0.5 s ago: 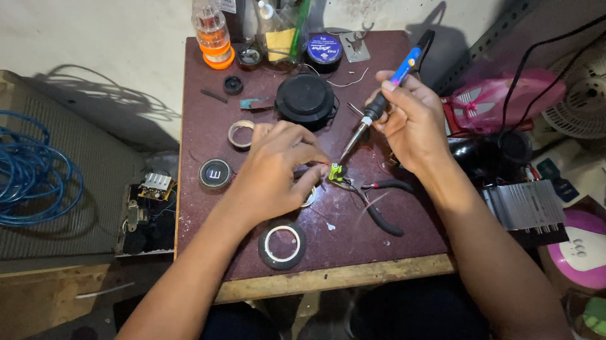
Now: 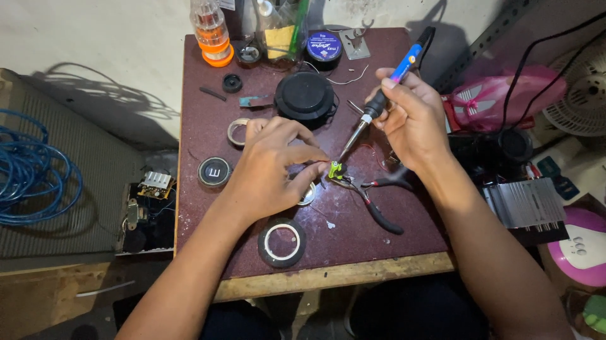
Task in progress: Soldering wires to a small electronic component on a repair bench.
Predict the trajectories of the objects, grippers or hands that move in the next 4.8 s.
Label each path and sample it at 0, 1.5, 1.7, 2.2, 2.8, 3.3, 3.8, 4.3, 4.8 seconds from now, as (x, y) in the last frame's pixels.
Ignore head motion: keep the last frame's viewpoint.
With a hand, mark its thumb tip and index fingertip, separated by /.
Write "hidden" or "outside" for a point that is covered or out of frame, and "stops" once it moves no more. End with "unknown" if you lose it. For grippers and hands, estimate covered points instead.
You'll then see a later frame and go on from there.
blue soldering iron with black grip: (380, 100) (374, 104) (374, 105) (376, 103) (375, 104) (379, 101) (378, 102) (374, 105) (370, 108)
right hand: (383, 83)/(379, 71) (379, 85)/(377, 72) (379, 86)/(376, 74) (380, 87)/(377, 77) (378, 88)/(374, 79) (384, 84)/(379, 76) (381, 87)/(378, 78) (378, 87)/(374, 78) (372, 90)/(370, 81)

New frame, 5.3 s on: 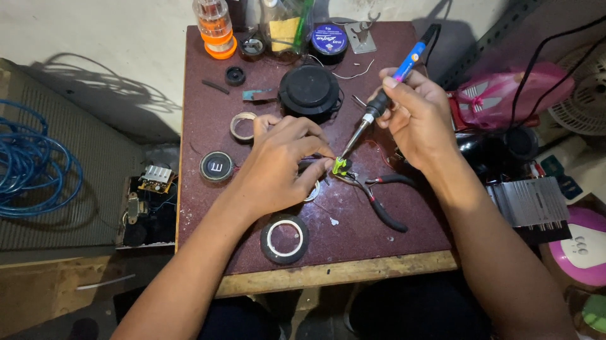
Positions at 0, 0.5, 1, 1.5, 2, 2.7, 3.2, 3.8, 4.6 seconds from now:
blue soldering iron with black grip: (382, 100) (380, 101) (384, 100) (380, 102) (383, 99) (388, 96) stops
right hand: (385, 81)/(382, 72) (383, 83)/(381, 74) (388, 80)/(385, 71) (383, 83)/(381, 74) (387, 80)/(386, 71) (395, 77)/(392, 68) stops

